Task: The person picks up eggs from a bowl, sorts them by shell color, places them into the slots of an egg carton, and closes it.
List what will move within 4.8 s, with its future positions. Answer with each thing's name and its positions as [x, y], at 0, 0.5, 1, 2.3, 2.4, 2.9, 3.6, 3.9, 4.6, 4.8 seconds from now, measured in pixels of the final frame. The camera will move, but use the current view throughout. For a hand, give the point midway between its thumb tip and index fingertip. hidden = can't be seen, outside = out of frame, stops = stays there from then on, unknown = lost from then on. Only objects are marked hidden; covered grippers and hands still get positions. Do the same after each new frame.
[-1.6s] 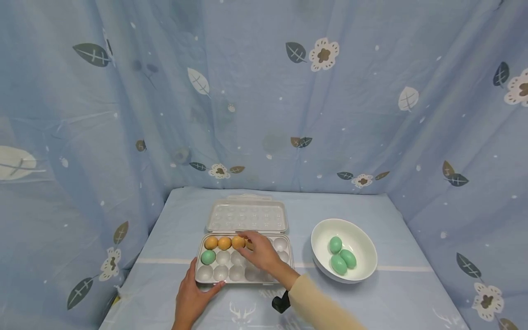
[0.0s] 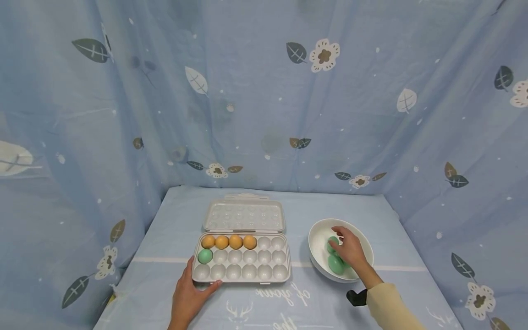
green egg: [332, 244] [333, 242] [328, 241] [294, 228] [288, 230] [265, 235] [236, 248] [230, 251] [220, 257] [220, 256]
right hand: [330, 237] [331, 241] [324, 242] [289, 228] [283, 230] [260, 236] [230, 249] [225, 252] [217, 258] [217, 258]

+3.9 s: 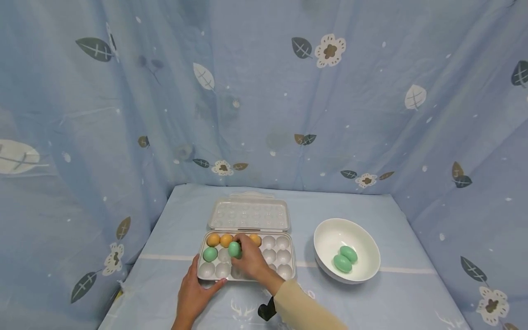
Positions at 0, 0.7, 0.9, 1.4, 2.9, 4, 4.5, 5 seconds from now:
green egg: [234, 249] [224, 255] stops
green egg: [349, 253] [349, 253] [349, 253] [349, 253] hidden [332, 250] [323, 248] [321, 237]
right hand: [230, 251] [221, 256] [221, 256] [235, 244] [334, 235] [330, 250] [318, 248] [317, 235]

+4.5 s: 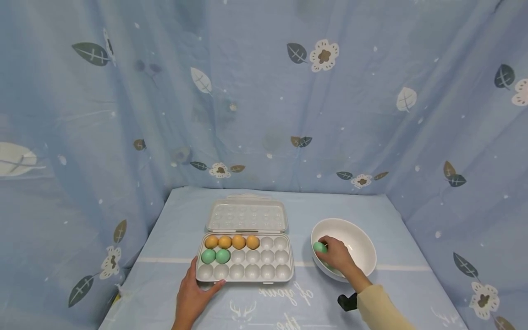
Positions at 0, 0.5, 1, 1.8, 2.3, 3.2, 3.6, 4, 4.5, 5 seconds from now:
green egg: [320, 247] [318, 237] [301, 233] [258, 245] [243, 250] [237, 256] stops
right hand: [315, 248] [314, 235] [295, 232] [253, 245] [237, 251] [236, 253] [249, 244] [270, 238] [299, 238] [322, 246]

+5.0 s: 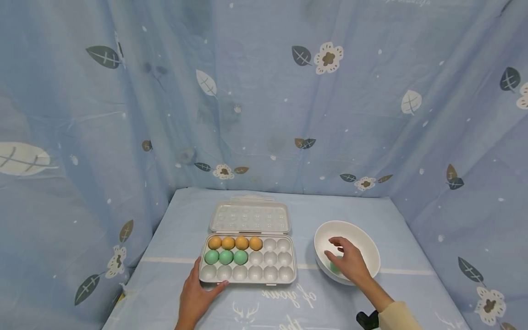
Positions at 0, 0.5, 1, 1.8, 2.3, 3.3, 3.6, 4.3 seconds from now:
green egg: [335, 266] [338, 263] [330, 261] [321, 236] [298, 233] [258, 255] stops
right hand: [325, 248] [332, 260] [324, 262] [316, 239] [293, 235] [255, 256] [254, 258] [265, 238]

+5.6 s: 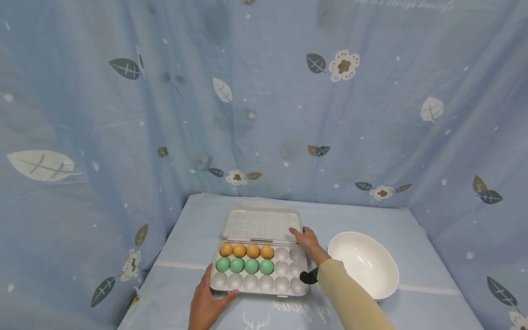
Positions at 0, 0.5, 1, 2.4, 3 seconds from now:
translucent egg carton lid: [262, 224] [262, 217] [262, 221] [261, 264] [260, 264]
right hand: [294, 229] [297, 222] [303, 226] [278, 278] [263, 277]

